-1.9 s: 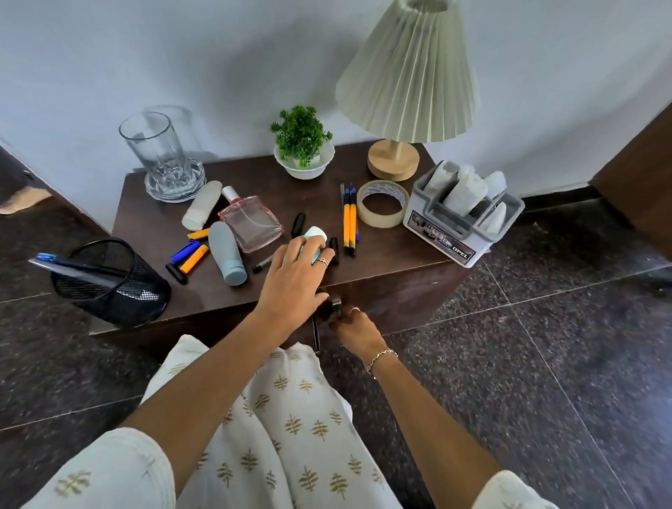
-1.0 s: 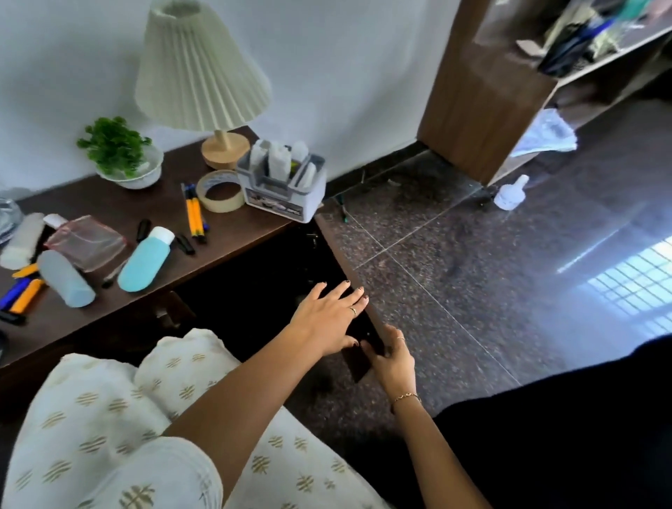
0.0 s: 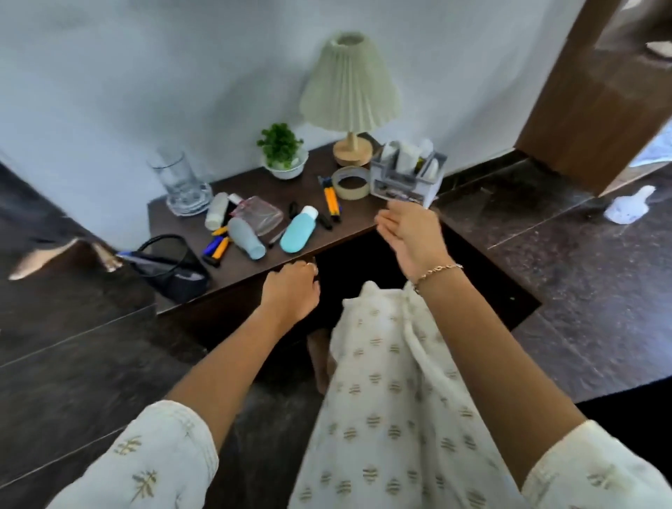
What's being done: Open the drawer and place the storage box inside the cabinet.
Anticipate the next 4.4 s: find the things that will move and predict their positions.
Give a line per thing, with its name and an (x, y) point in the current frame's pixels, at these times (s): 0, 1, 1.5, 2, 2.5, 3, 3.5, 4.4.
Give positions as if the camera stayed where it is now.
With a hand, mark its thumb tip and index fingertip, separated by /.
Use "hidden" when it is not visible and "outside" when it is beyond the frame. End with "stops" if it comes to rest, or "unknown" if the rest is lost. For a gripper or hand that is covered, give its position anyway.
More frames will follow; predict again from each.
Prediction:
dark wooden cabinet door: (231, 310) (241, 331) (208, 400) (191, 406) (170, 357) stops
gray storage box: (407, 174) (407, 174) (407, 174) (407, 174) (407, 174) (407, 174) (408, 175) (348, 308)
left hand: (317, 280)/(315, 273) (293, 321)/(292, 306) (199, 416)/(189, 366) (163, 433)/(159, 370) (259, 317)/(249, 285) (374, 187)/(352, 175) (392, 157)/(382, 163) (341, 322)/(321, 321)
right hand: (390, 213)/(380, 210) (328, 312)/(323, 316) (229, 475)/(228, 469) outside/(169, 483) (288, 300)/(282, 284) (441, 200)/(436, 192) (431, 181)/(426, 173) (375, 303)/(373, 293)

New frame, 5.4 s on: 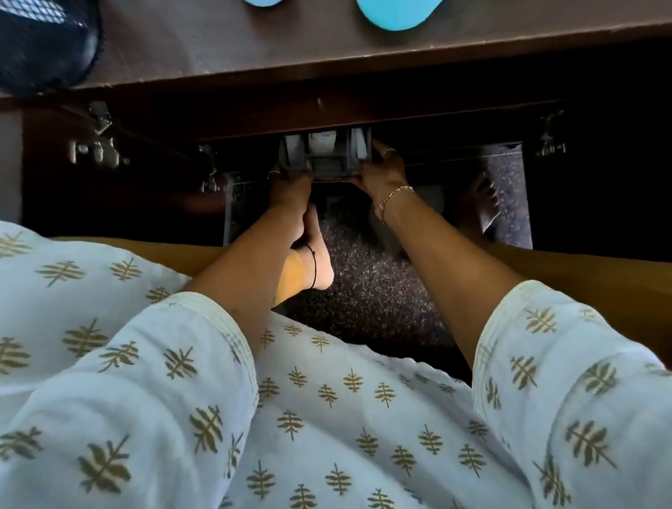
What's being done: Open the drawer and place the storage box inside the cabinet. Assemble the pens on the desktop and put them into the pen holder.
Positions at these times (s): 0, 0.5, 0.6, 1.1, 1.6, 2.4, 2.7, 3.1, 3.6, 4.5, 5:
gray storage box: (326, 152) (318, 145) (318, 148) hidden hidden (323, 137) stops
left hand: (310, 174)/(297, 168) (314, 164)/(304, 164) (338, 165)/(317, 165) (399, 182)/(394, 187) outside outside outside outside unknown
right hand: (355, 167)/(365, 148) (354, 170)/(348, 159) (358, 184)/(347, 175) (416, 208)/(392, 193) outside outside outside outside unknown

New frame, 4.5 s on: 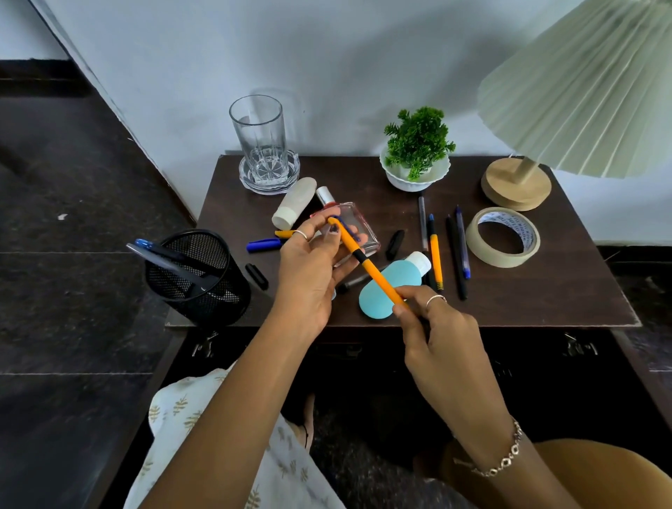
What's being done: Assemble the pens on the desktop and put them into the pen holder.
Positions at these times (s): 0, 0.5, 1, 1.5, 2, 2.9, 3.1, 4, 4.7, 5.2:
orange pen: (378, 276) (360, 270) (152, 242) (202, 269) (212, 273) stops
orange pen: (436, 257) (436, 257) (436, 257) (436, 257) (435, 243) (442, 240) (435, 238) (407, 241) stops
orange pen cap: (342, 233) (324, 232) (86, 181) (186, 219) (206, 229) stops
orange pen cap: (284, 233) (284, 233) (284, 233) (284, 233) hidden hidden (296, 231) (329, 217) (330, 225) (338, 233)
left hand: (336, 230)/(344, 210) (341, 242)/(324, 212) (119, 200)/(74, 149) (198, 221)/(180, 186) (294, 236)/(301, 227) (285, 241)/(288, 223) (283, 239)/(284, 220) (324, 226)/(329, 217) (329, 233)/(332, 219) (343, 238)/(346, 225)
right hand: (393, 303)/(389, 281) (377, 292)/(371, 287) (355, 296)/(349, 293) (373, 280)/(368, 277) (445, 260)/(441, 249) (440, 257)/(445, 231) (433, 253)/(440, 228) (430, 249)/(414, 235) (430, 247)/(413, 230) (436, 248)/(418, 232)

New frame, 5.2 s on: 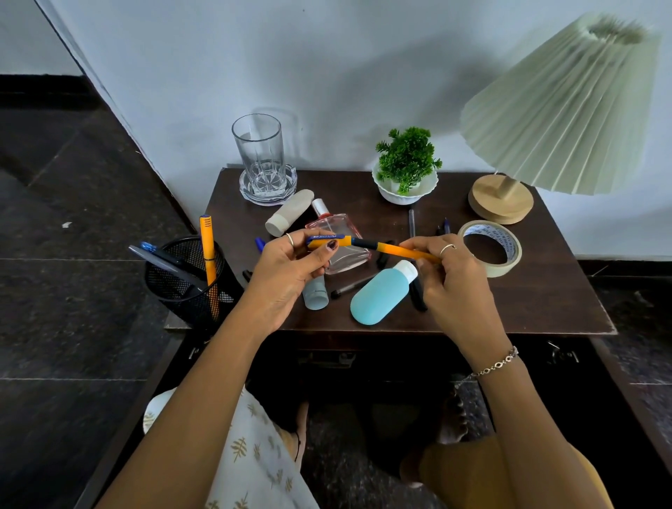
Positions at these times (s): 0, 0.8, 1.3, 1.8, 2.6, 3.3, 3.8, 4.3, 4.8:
orange pen: (397, 250) (359, 262) (357, 261) (349, 275) (153, 267) (197, 278) stops
orange pen cap: (330, 241) (322, 242) (312, 231) (314, 229) (108, 215) (192, 241) stops
black pen: (442, 241) (442, 241) (442, 241) (442, 241) (433, 280) (456, 290) (452, 282) (445, 282) (360, 329)
black pen cap: (248, 276) (248, 276) (248, 276) (248, 276) (248, 276) (248, 276) (262, 272) (280, 266) (300, 260)
left hand: (334, 246)/(337, 234) (330, 241)/(339, 246) (326, 233)/(334, 232) (323, 233)/(331, 236) (132, 220)/(106, 198) (194, 248)/(181, 219) (262, 300)/(272, 254) (263, 301)/(272, 284) (308, 260)/(307, 260)
right hand: (420, 256)/(403, 241) (382, 275)/(371, 262) (386, 260)/(380, 255) (439, 292)/(436, 281) (429, 305)/(437, 279) (441, 294)/(435, 276) (438, 291)/(430, 273) (429, 292)/(424, 272) (368, 356)/(355, 328)

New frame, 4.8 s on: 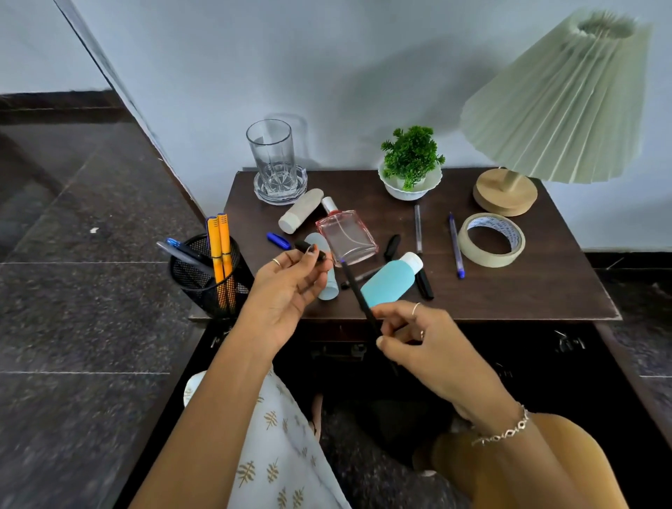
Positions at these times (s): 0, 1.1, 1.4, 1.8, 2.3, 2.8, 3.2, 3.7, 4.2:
black pen: (360, 297) (397, 273) (394, 283) (406, 289) (396, 299) (385, 303) (379, 306) (323, 279) (180, 258)
black pen cap: (311, 251) (335, 253) (341, 258) (342, 268) (350, 290) (356, 294) (358, 294) (278, 232) (142, 213)
left hand: (318, 251)/(317, 251) (341, 262)/(344, 242) (346, 269)/(356, 247) (349, 276)/(359, 256) (364, 289)/(372, 293) (350, 273)/(357, 294) (352, 273)/(367, 290) (300, 242)/(313, 248) (165, 224)/(129, 191)
right hand: (375, 338)/(362, 311) (416, 303)/(403, 280) (421, 307)/(402, 286) (435, 305)/(412, 286) (416, 304)/(404, 286) (402, 307)/(395, 297) (395, 312)/(391, 313) (370, 286)/(358, 282) (373, 289)/(358, 294)

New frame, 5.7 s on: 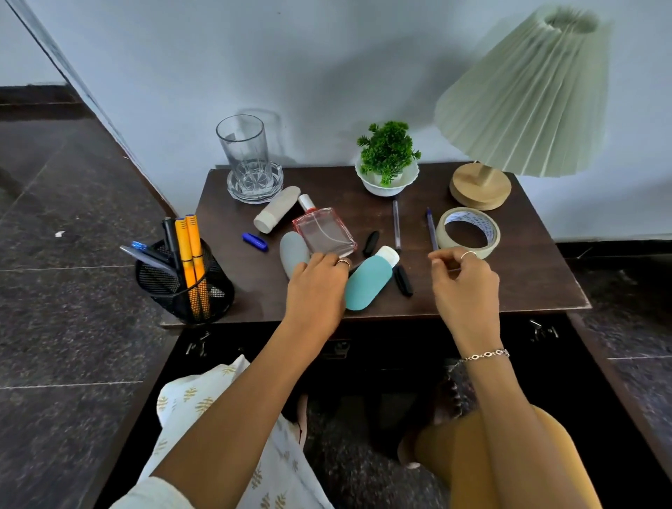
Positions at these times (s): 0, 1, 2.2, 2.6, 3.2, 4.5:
clear gray pen: hidden (362, 249) (395, 270) (375, 274) (373, 285) (158, 206)
black pen cap: (402, 280) (416, 261) (432, 235) (395, 243) (380, 263) (137, 167)
black pen cap: (371, 244) (371, 244) (371, 244) (371, 244) (371, 244) (398, 251)
left hand: (335, 275)/(343, 260) (347, 266)/(345, 253) (366, 293)/(374, 272) (357, 291)/(367, 275) (372, 304)/(380, 289) (169, 215)/(178, 204)
right hand: (441, 256)/(430, 255) (419, 264)/(418, 245) (431, 244)/(436, 213) (393, 255)/(397, 222) (391, 274)/(378, 237) (401, 264)/(398, 250)

